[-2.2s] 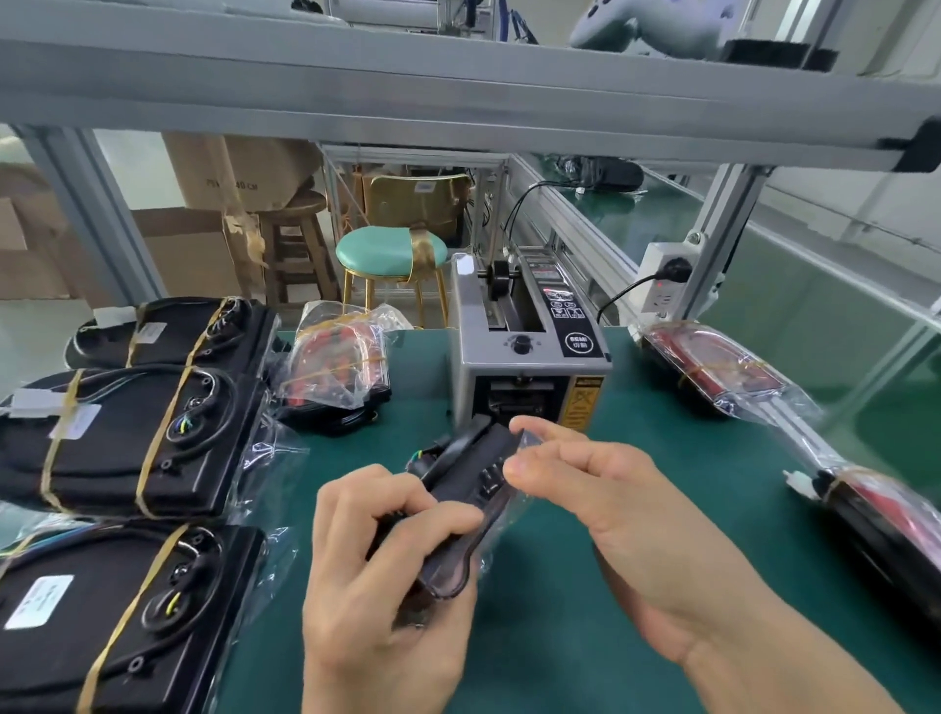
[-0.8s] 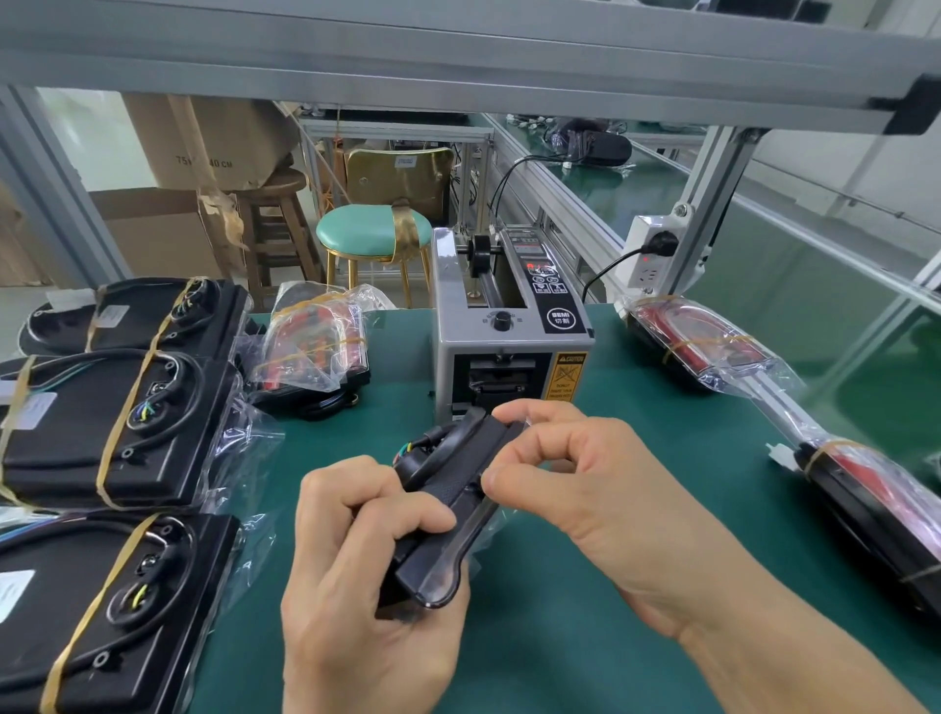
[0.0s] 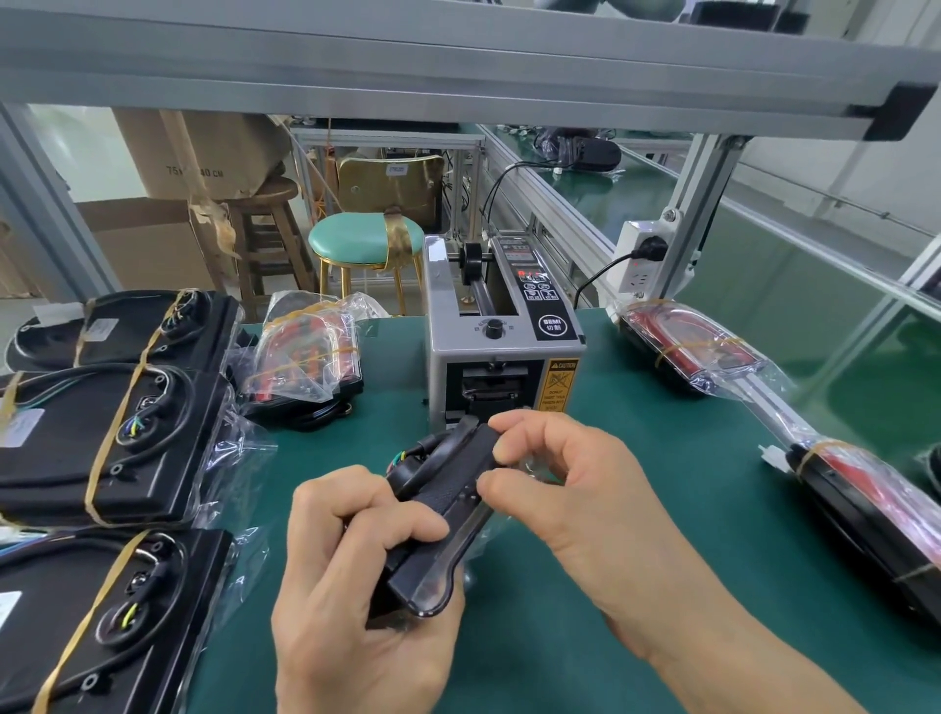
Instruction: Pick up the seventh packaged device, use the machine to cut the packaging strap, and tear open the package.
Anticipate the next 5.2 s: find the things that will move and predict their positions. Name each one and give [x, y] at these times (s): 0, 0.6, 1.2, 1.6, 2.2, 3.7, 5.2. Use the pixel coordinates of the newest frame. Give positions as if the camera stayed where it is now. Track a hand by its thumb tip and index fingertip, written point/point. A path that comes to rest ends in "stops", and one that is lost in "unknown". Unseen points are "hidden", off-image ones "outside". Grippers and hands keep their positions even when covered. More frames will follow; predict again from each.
bagged red and black tail light with rubber bands: [441, 515] [445, 524] [405, 522] [400, 497] [465, 494] [415, 559] [398, 561]
left hand: [455, 525]/[444, 516] [447, 533]/[439, 532] [434, 528]/[408, 514] [427, 524]/[396, 506] [376, 537]/[346, 438] [405, 630]/[350, 532] [428, 599]/[369, 539]
right hand: [475, 481]/[486, 475] [478, 449]/[485, 456] [421, 483]/[437, 462] [445, 428]/[442, 403] [526, 568]/[522, 446] [518, 397]/[518, 402] [380, 553]/[377, 548]

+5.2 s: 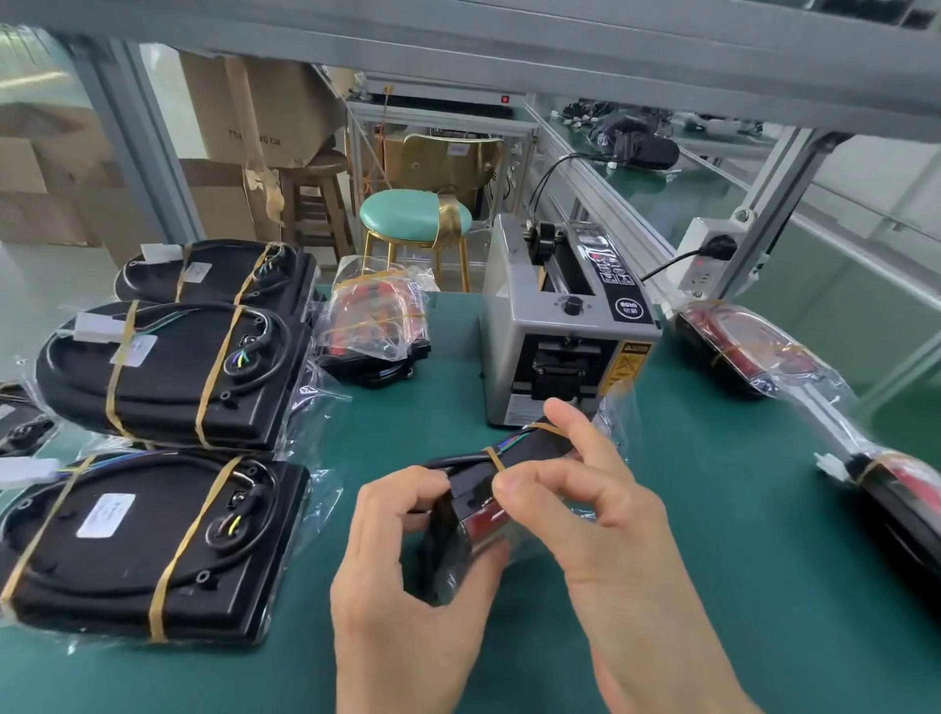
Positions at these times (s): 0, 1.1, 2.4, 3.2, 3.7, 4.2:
bagged red and black tail light with rubber bands: [500, 501] [505, 505] [502, 502] [498, 498] [496, 496] [524, 473]
left hand: [520, 541]/[468, 480] [525, 535]/[468, 513] [518, 522]/[499, 510] [495, 532]/[497, 494] [457, 535]/[443, 479] [558, 481]/[569, 456]
right hand: [493, 487]/[483, 486] [509, 485]/[498, 497] [479, 509]/[481, 511] [494, 456]/[522, 442] [578, 472]/[556, 420] [584, 494]/[569, 494]

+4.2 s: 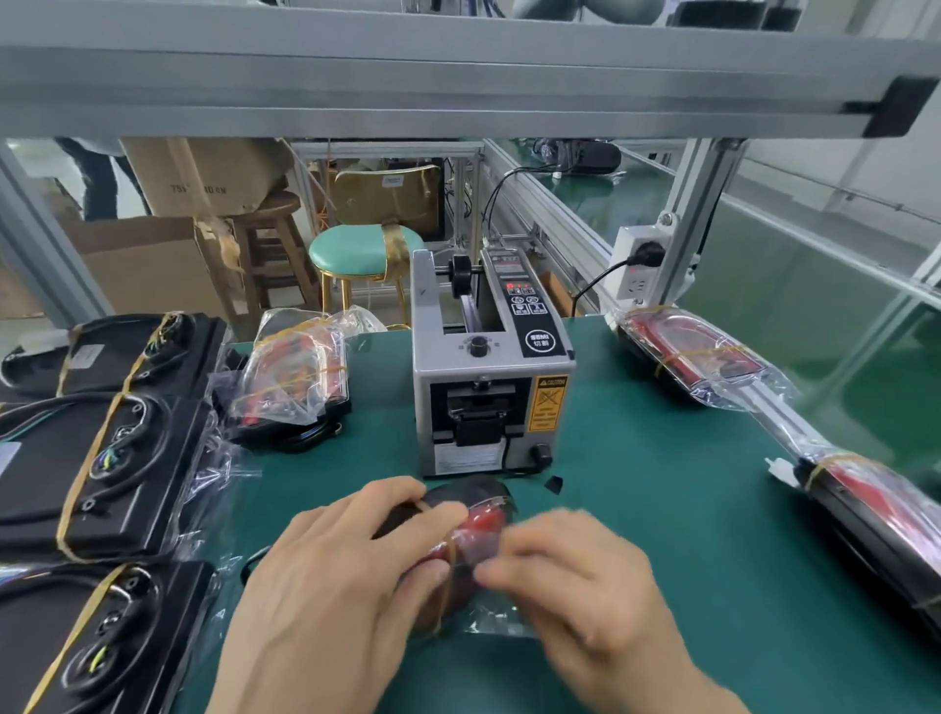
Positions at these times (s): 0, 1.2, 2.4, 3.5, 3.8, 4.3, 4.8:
bagged red and black tail light with rubber bands: [419, 552] [368, 568] [373, 590] [377, 592] [374, 592] [376, 590] [386, 593]
left hand: [444, 565]/[470, 524] [399, 606]/[418, 583] [419, 636]/[413, 572] [429, 687]/[431, 577] [427, 671]/[404, 575] [424, 681]/[432, 595] [431, 694]/[432, 603]
right hand: [492, 563]/[476, 566] [496, 411]/[524, 422] [426, 533]/[414, 549] [416, 550]/[411, 562] [420, 550]/[413, 563] [417, 552]/[418, 568] [449, 519]/[452, 501]

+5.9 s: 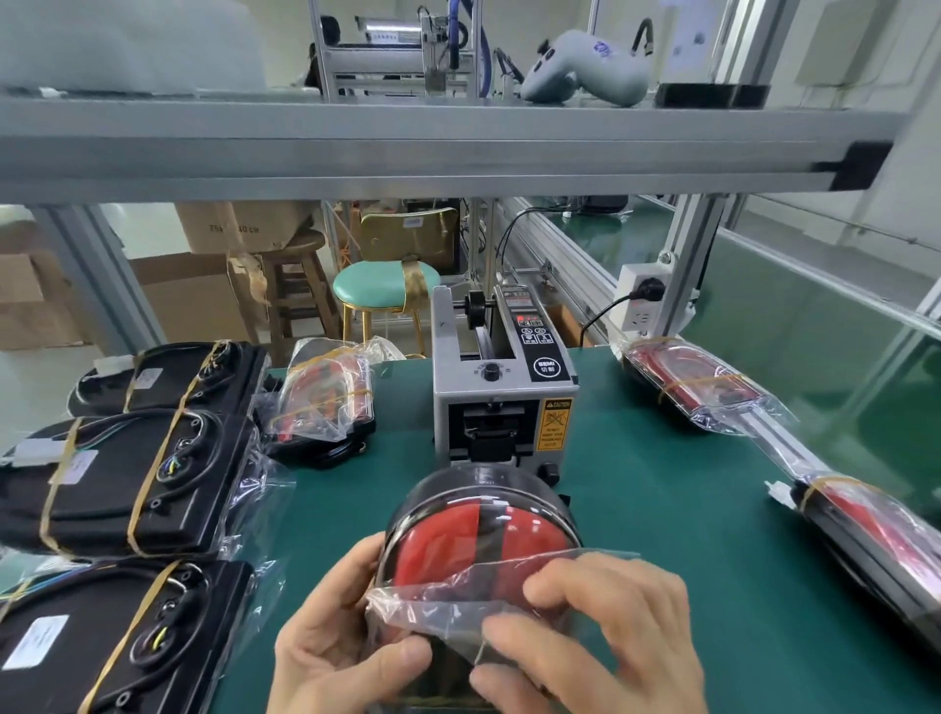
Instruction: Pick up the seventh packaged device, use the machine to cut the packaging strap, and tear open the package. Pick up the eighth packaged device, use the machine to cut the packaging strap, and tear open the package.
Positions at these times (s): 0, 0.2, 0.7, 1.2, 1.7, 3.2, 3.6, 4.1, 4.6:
bagged red and black tail light with rubber bands: [478, 596] [462, 627] [376, 589] [317, 460] [306, 373] [330, 372] [319, 387] stops
bagged red and black tail light with white connector: [693, 384] [693, 384] [693, 384] [693, 384] [693, 384] [693, 384] [690, 385] [673, 395] hidden
left hand: [437, 699]/[409, 565] outside/[408, 568] [350, 673]/[329, 527] [276, 420]/[268, 399] [307, 355]/[245, 328] [363, 402]/[343, 340] [480, 453]/[497, 463] [508, 497]/[529, 499] [614, 502]/[553, 394]
right hand: [485, 625]/[486, 618] [506, 538]/[491, 539] [475, 547]/[463, 522] [290, 566]/[374, 430] [342, 392]/[331, 390] [670, 404]/[656, 385] [710, 372]/[747, 372] [675, 388]/[683, 392] unknown

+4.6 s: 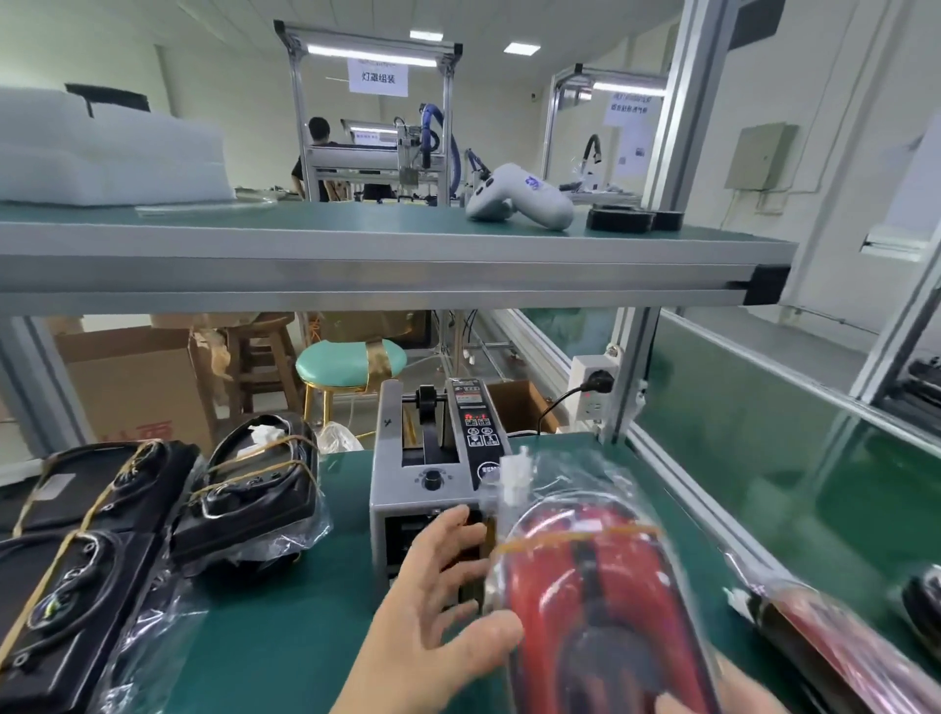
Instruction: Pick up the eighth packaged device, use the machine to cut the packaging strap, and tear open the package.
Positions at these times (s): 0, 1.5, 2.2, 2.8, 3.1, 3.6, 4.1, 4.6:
bagged red and black tail light with white connector: hidden [372, 683] outside outside outside outside outside outside
left hand: [538, 662]/[487, 516] [384, 698]/[381, 543] outside/[282, 637] outside/[280, 644] unknown

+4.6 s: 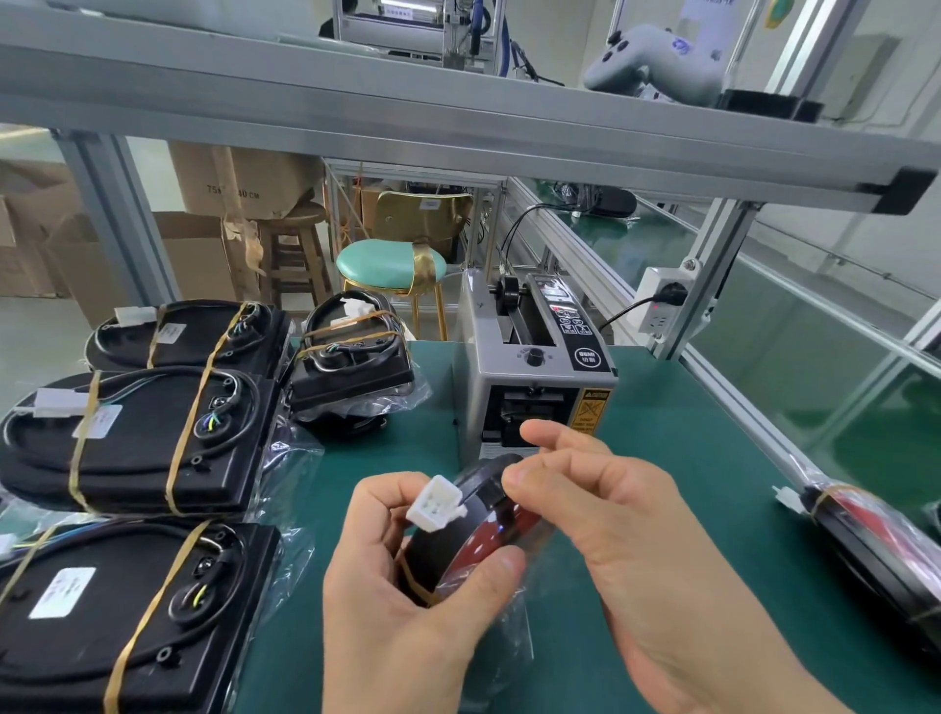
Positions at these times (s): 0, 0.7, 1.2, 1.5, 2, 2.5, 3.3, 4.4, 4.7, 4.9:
left hand: [544, 592]/[476, 508] [545, 588]/[484, 498] [543, 587]/[485, 489] [542, 583]/[485, 489] [544, 591]/[486, 491] [541, 582]/[484, 487] [547, 588]/[482, 488] [535, 592]/[469, 487] [500, 566]/[462, 481] [472, 576]/[435, 480]
right hand: [494, 475]/[493, 514] [498, 483]/[484, 497] [497, 477]/[491, 499] [488, 477]/[494, 513] [498, 478]/[494, 510] [493, 472]/[492, 506] [497, 480]/[486, 507] [495, 449]/[497, 446] [477, 477]/[481, 429] [501, 534]/[470, 474]

